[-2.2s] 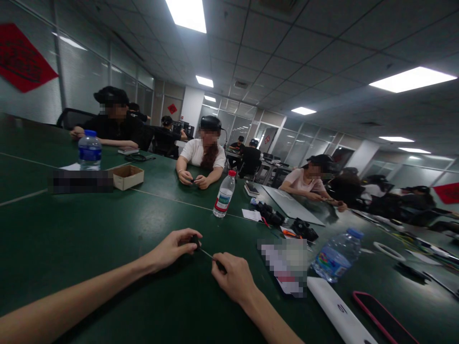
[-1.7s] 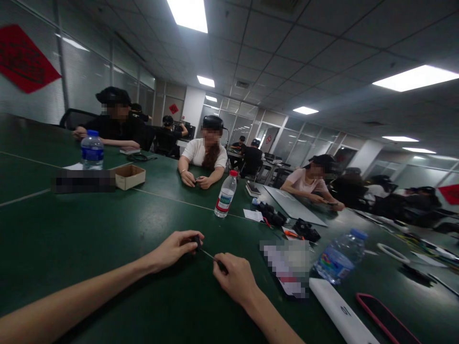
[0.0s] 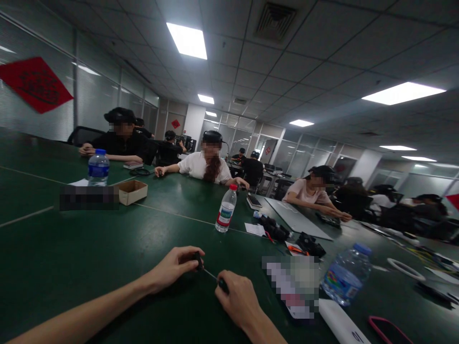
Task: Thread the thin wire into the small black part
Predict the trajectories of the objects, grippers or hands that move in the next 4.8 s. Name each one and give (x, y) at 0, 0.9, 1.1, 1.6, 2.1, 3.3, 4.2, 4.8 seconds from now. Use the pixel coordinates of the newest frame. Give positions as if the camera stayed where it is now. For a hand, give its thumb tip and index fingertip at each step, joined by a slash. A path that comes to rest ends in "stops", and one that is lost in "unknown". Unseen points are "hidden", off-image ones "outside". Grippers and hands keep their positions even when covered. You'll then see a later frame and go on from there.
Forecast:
left hand: (199, 263)/(206, 255) (199, 264)/(205, 254) (199, 264)/(205, 254) (199, 264)/(205, 255) (198, 264)/(204, 256) (198, 260)/(202, 256) (198, 267)/(202, 260) (198, 273)/(200, 268)

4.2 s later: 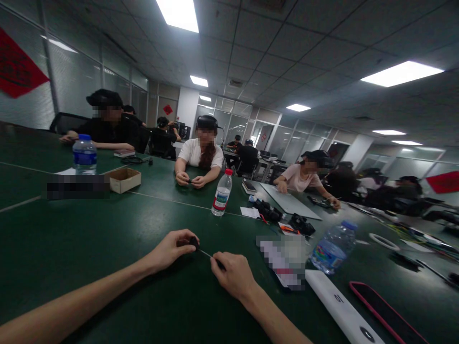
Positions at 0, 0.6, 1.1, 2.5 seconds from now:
thin metal tool with black handle: (215, 260) (213, 263) (214, 260) (248, 263)
left hand: (196, 247)/(200, 241) (196, 252)/(199, 248) (196, 248)/(199, 245) (186, 244)/(192, 246)
right hand: (213, 259)/(213, 264) (213, 262)/(212, 267) (213, 260)/(212, 266) (244, 265)/(244, 261)

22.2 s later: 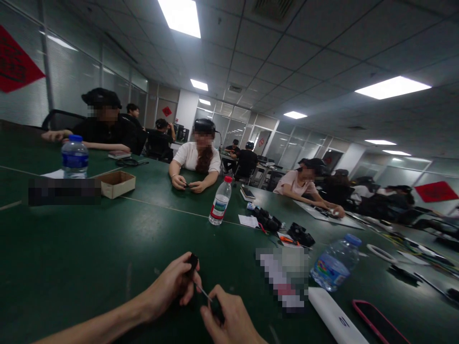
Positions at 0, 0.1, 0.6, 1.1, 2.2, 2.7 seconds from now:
thin metal tool with black handle: (212, 303) (212, 303) (213, 305) (219, 282) stops
left hand: (192, 262)/(197, 267) (192, 262)/(197, 266) (192, 266)/(198, 268) (201, 263)/(203, 271) (200, 269)/(200, 256) (196, 258)/(202, 255)
right hand: (205, 309)/(207, 311) (204, 309)/(206, 310) (207, 306)/(209, 307) (218, 288)/(213, 281) stops

